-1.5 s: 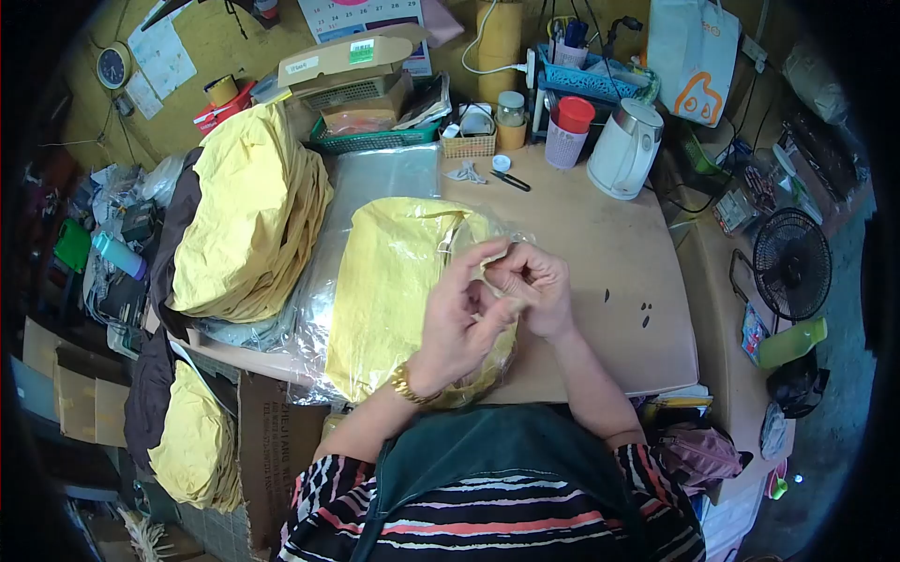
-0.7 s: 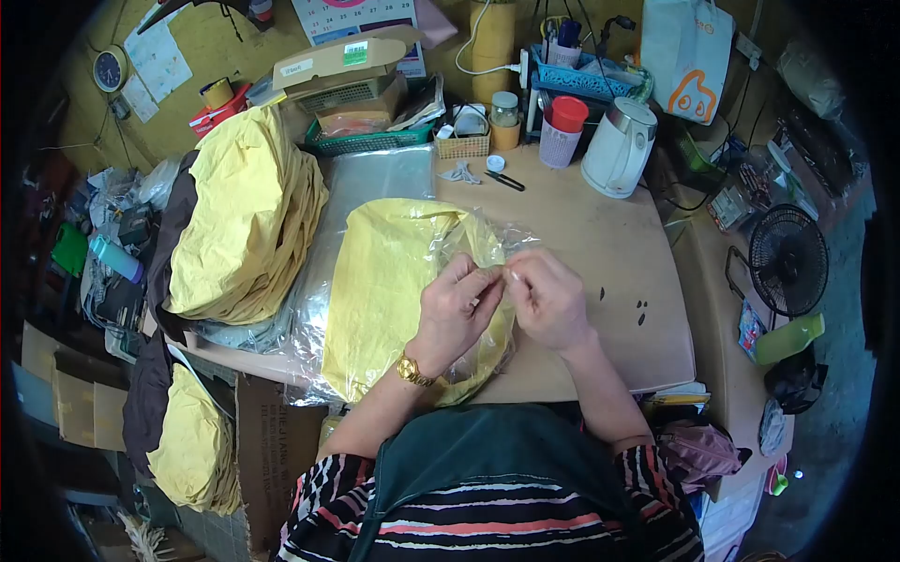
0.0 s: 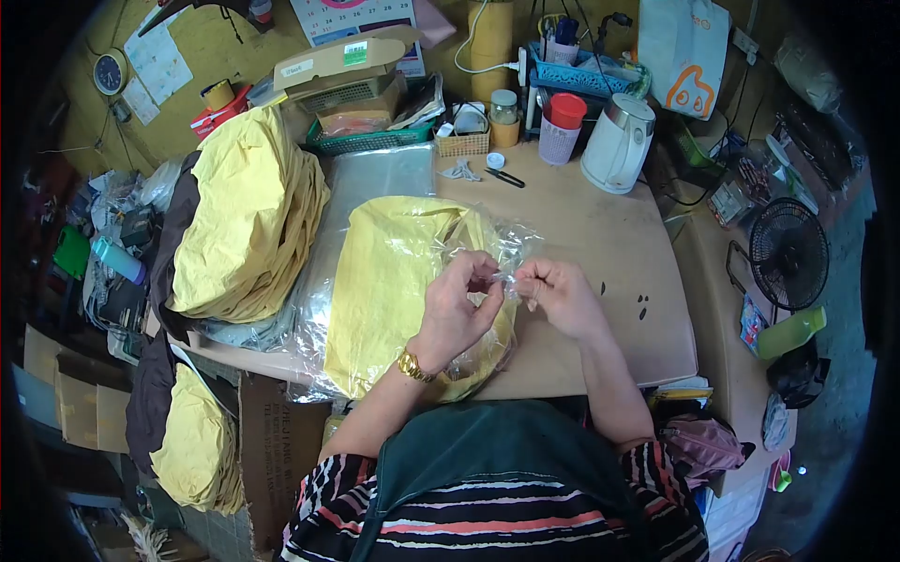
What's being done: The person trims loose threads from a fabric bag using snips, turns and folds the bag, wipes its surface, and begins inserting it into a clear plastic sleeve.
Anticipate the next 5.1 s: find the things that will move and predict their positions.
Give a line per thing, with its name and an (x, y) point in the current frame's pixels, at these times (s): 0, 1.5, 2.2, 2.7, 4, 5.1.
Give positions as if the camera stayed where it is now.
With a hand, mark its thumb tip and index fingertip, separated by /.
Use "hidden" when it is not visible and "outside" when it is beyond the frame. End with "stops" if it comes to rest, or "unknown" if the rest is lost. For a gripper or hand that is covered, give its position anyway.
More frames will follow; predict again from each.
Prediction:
yellow fabric bag in clear plastic sleeve: (412, 295) (543, 262) (517, 285) (493, 278) (519, 238) (500, 295)
left hand: (495, 285)/(493, 260) (378, 264)/(375, 258) (262, 262)/(268, 267) (394, 272)/(401, 266) (424, 263)/(401, 235) (360, 244)/(324, 230)
right hand: (516, 282)/(517, 284) (620, 280)/(624, 256) (531, 229)/(541, 207) (531, 227)/(542, 206) (503, 221)/(513, 195) (579, 282)/(604, 259)

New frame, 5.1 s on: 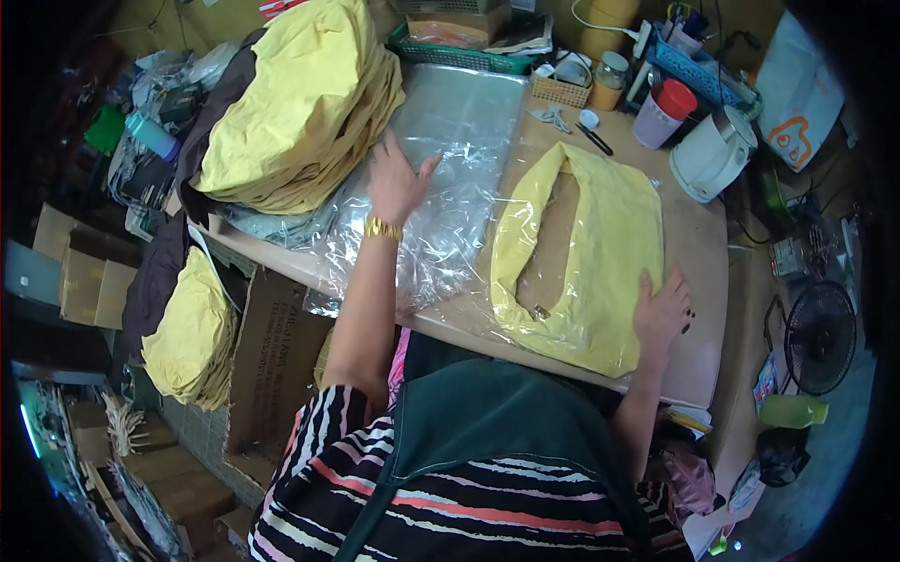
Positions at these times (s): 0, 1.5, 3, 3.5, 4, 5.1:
yellow fabric bag in clear plastic sleeve: (577, 261) (310, 382) (343, 344) stops
yellow fabric bag with brown lining pulled out: (281, 98) (281, 98) (286, 94) (414, 202) (521, 254) (599, 144)
black thread snips: (595, 139) (595, 139) (600, 150) (594, 207) (579, 283) (830, 254)
left hand: (431, 158)/(393, 133) (302, 446)/(296, 436) (264, 133)/(258, 132) (555, 303)/(555, 272) outside (382, 90)/(387, 86)
right hand: (644, 274)/(674, 261) (340, 342)/(331, 347) (611, 166)/(613, 158) (682, 183)/(687, 177) (587, 291)/(575, 255) (804, 229)/(804, 220)

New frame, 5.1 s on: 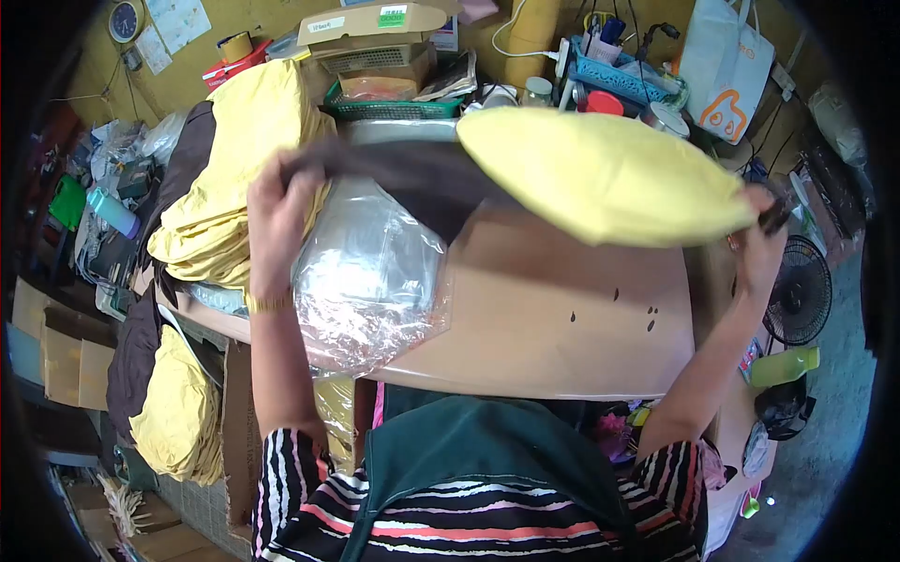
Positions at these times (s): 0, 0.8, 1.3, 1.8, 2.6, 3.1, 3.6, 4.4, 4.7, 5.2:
yellow fabric bag with brown lining pulled out: (527, 176) (514, 285) (511, 289) (517, 301) (514, 303) (509, 302) (509, 305) stops
black thread snips: (775, 216) (617, 237) (555, 246) (565, 264) (563, 198) (491, 209) (497, 221) (531, 224) (518, 229) (476, 231)
left hand: (316, 167)/(320, 162) (480, 334)/(465, 288) (476, 283)/(466, 257) (481, 242)/(476, 257) (459, 217)/(453, 205) (442, 220)/(444, 201) (450, 214)/(449, 183) (442, 220)/(450, 223) (420, 206)/(439, 226) (438, 209)/(451, 226)
right hand: (743, 202)/(742, 194) (447, 291)/(448, 272) (543, 244)/(537, 245) (553, 263)/(545, 265) (525, 193)/(528, 172) (456, 231)/(464, 228) (469, 225)/(479, 231) (494, 226)/(499, 232) (498, 233)/(508, 210) (494, 241)/(502, 241)

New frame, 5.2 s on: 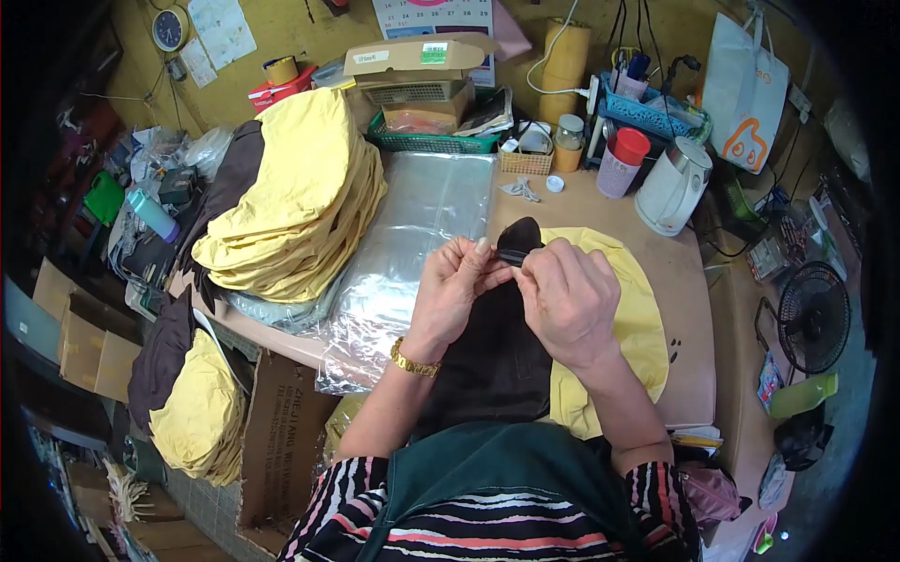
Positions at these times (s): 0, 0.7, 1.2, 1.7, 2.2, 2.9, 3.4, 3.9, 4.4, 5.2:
yellow fabric bag with brown lining pulled out: (539, 340) (541, 335) (546, 337) (548, 335) (545, 335) (546, 335) (546, 339) (545, 343) (544, 358) (543, 333)
black thread snips: (515, 259) (561, 247) (567, 257) (571, 259) (572, 255) (576, 259) (564, 270) (532, 276) (523, 286) (548, 259)
left hand: (480, 239)/(490, 256) (490, 249)/(495, 245) (496, 245)/(500, 248) (476, 235)/(487, 254) (473, 268)/(462, 228) (391, 226)/(395, 230) (513, 284)/(518, 280) (472, 265)/(478, 273) (484, 265)/(487, 273) (429, 220)/(419, 208)
right hand: (529, 270)/(536, 270) (522, 250)/(537, 260) (527, 254)/(543, 258) (539, 254)/(558, 229) (536, 253)/(547, 259) (540, 251)/(548, 258) (527, 256)/(530, 255) (522, 284)/(534, 257) (515, 294)/(540, 277) (523, 259)/(531, 266)

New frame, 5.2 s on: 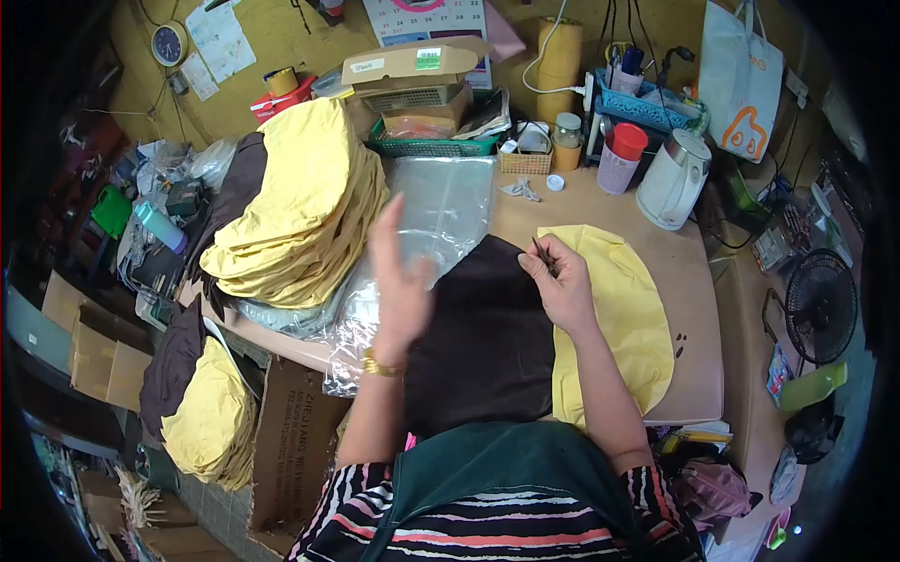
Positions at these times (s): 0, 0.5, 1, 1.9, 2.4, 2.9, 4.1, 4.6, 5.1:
yellow fabric bag with brown lining pulled out: (541, 330) (544, 317) (549, 327) (563, 319) (546, 331) (545, 336) (540, 342) (540, 341) (581, 327)
black thread snips: (544, 257) (610, 215) (567, 295) (581, 216) (511, 271) (501, 277) (508, 267) (501, 279) (582, 267)
left hand: (422, 222)/(414, 212) (378, 232)/(376, 222) (456, 249)/(449, 260) (468, 284)/(465, 287) (461, 268)/(471, 279) (464, 268)/(474, 283) (460, 276)/(471, 292) (456, 273)/(467, 289) (396, 274)/(403, 275)
right hand: (519, 258)/(527, 264) (587, 207)/(590, 215) (571, 291)/(568, 277) (551, 220)/(554, 226) (518, 282)/(524, 262) (509, 289)/(525, 288) (516, 280)/(532, 284) (506, 291)/(528, 291) (576, 270)/(586, 260)

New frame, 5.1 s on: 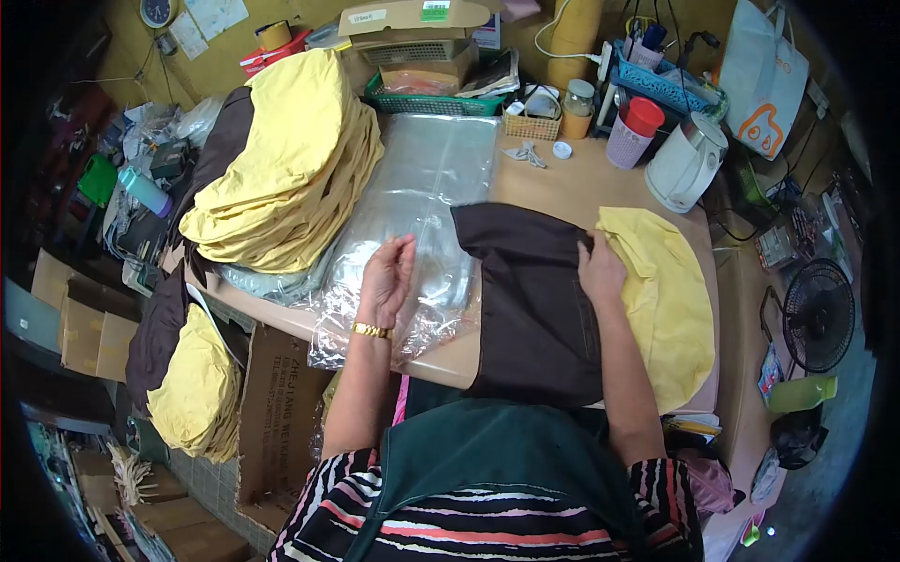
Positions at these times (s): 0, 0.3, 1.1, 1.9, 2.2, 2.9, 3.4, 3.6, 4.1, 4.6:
black thread snips: (588, 242) (586, 231) (580, 191) (508, 255) (533, 227) (563, 235) (564, 233) (561, 232) (542, 199) (603, 199)
left hand: (388, 237)/(396, 238) (412, 221)/(419, 230) (466, 251)/(463, 264) (472, 250)/(474, 268) (469, 248)/(469, 268) (456, 258)/(453, 267) (432, 243)/(442, 257) (480, 264)/(481, 281) (454, 233)/(418, 205) (484, 246)/(475, 256)
right hand: (581, 245)/(592, 234) (526, 213)/(536, 199) (555, 187)/(564, 192) (520, 271)/(523, 248) (513, 230)/(520, 227) (555, 227)/(561, 228) (557, 230)/(566, 232) (550, 231)/(562, 226) (516, 201)/(527, 199) (575, 194)/(583, 204)

